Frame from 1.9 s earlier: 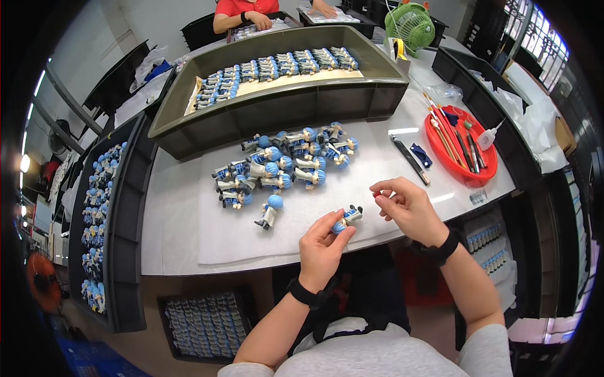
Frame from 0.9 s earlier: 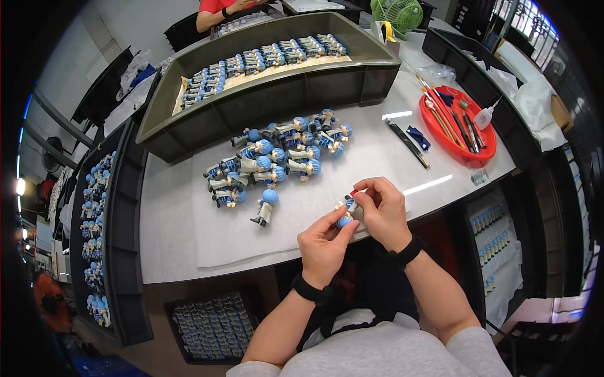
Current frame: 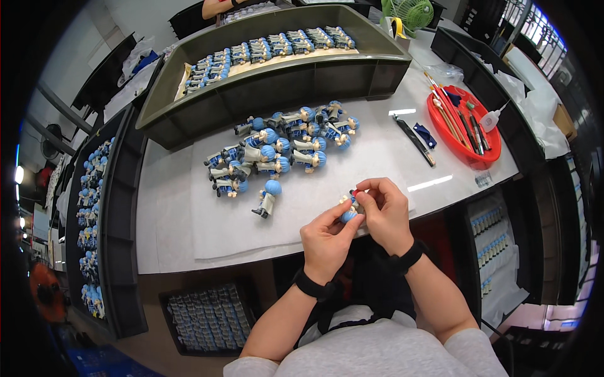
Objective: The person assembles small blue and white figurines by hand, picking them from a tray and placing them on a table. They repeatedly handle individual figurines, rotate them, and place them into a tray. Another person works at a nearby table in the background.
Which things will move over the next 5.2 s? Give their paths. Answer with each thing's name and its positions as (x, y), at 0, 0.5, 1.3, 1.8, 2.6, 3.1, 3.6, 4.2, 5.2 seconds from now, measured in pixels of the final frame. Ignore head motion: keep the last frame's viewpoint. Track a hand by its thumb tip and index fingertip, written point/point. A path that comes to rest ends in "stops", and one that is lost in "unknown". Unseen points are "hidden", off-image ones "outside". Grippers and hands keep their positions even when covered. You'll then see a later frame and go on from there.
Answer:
blue-haired figurine in white coat: (349, 208) (350, 209) (353, 206) (345, 209) (327, 195) (327, 203) (327, 202) (327, 208) (486, 282)
small red block: (356, 193) (358, 193) (378, 178) (383, 181) (373, 174) stops
left hand: (358, 218)/(351, 201) (358, 218)/(351, 201) (357, 219)/(351, 200) (333, 215)/(329, 192) (310, 195)/(313, 176) (316, 204)/(311, 181) (310, 199)/(313, 184) (319, 212)/(315, 191) (283, 203)/(282, 188)
right hand: (361, 194)/(360, 188) (361, 192)/(368, 183) (380, 180)/(389, 170) (388, 185)/(388, 174) (341, 213)/(339, 191) (345, 219)/(344, 195) (341, 216)/(345, 198) (343, 208)/(337, 197) (487, 287)/(490, 283)

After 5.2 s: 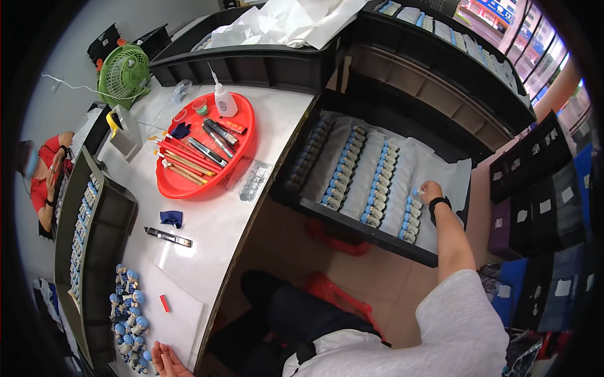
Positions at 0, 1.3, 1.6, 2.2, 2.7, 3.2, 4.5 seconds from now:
blue-haired figurine in white coat: hidden (159, 360) (163, 350) (168, 346) (169, 346) (167, 344) (171, 347)
left hand: (162, 356)/(155, 347) (164, 363)/(146, 350) (164, 356)/(149, 340) (161, 349)/(156, 337) (161, 349)/(156, 336) (164, 352)/(155, 338) (179, 351)/(162, 349)
right hand: (423, 194)/(422, 189) (215, 319)/(202, 311) (172, 349)/(165, 340) (178, 346)/(167, 336) (180, 348)/(165, 334) (184, 350)/(164, 329) (186, 345)/(163, 328)

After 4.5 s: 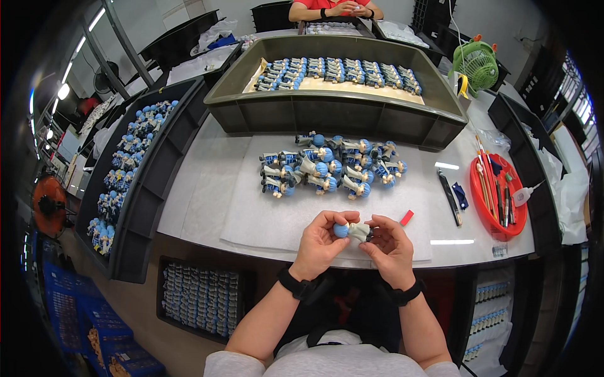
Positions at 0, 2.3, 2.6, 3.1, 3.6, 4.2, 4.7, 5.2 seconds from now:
blue-haired figurine in white coat: (352, 231) (368, 240) stops
small red block: (407, 218) (397, 241) (391, 239) (385, 239) stops
left hand: (350, 240)/(347, 222) (365, 242)/(366, 222) (366, 243)/(369, 217) (369, 240)/(369, 218) stops
right hand: (362, 247)/(373, 218) (396, 242)/(398, 235) (392, 237)/(393, 234) (386, 238)/(386, 237) stops

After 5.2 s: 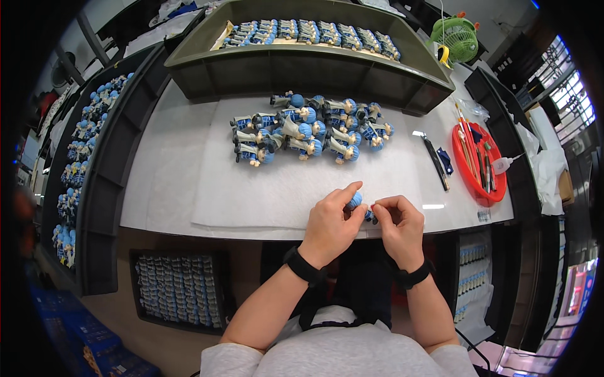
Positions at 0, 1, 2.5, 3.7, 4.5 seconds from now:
blue-haired figurine in white coat: (361, 206) (361, 206) (354, 203) (346, 197) (350, 200)
small red block: (374, 207) (372, 204) (392, 187) stops
left hand: (363, 207)/(360, 185) (363, 206)/(360, 185) (354, 206)/(353, 179) (329, 185)/(338, 176) (337, 196)/(332, 173)
right hand: (376, 206)/(378, 206) (377, 204)/(377, 202) (401, 192)/(410, 178) (354, 221)/(366, 188) (357, 218)/(361, 194)

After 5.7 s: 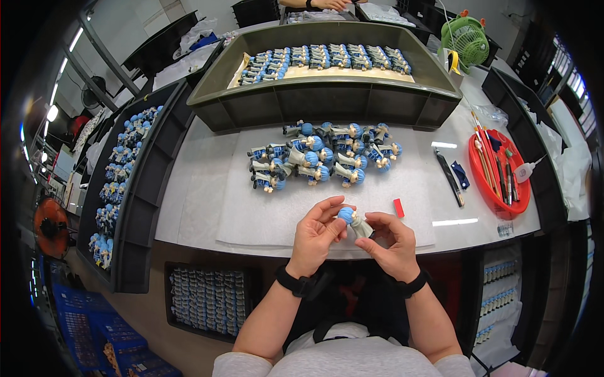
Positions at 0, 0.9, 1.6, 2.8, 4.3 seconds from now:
small red block: (399, 207) (399, 207) (406, 220) (377, 229) (389, 214)
left hand: (343, 220)/(342, 198) (347, 225)/(347, 205) (357, 235)/(353, 214) (364, 239)/(359, 218) (340, 230)/(343, 210)
right hand: (357, 242)/(367, 216) (358, 242)/(366, 217) (409, 224)/(413, 214) (382, 222)/(390, 220) (360, 251)/(368, 238)

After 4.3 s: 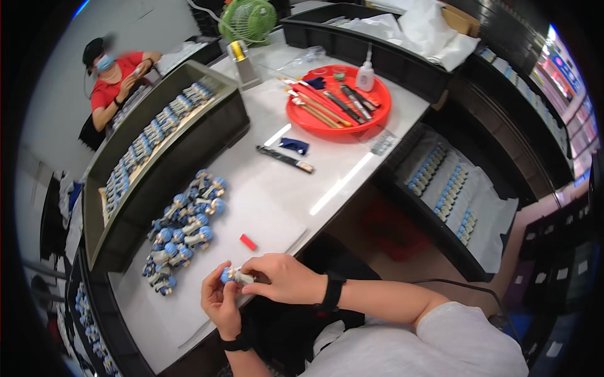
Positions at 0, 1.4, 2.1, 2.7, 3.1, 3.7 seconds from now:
black utility knife: (285, 159) (263, 260) (264, 263) (269, 260) stops
left hand: (230, 281)/(219, 266) (258, 285)/(225, 252) (261, 285)/(226, 252) (264, 287)/(231, 252) unknown
right hand: (247, 290)/(249, 273) (266, 260)/(254, 249) (256, 273)/(251, 267) (255, 276)/(253, 268) (256, 276)/(254, 269) (258, 278)/(256, 271)

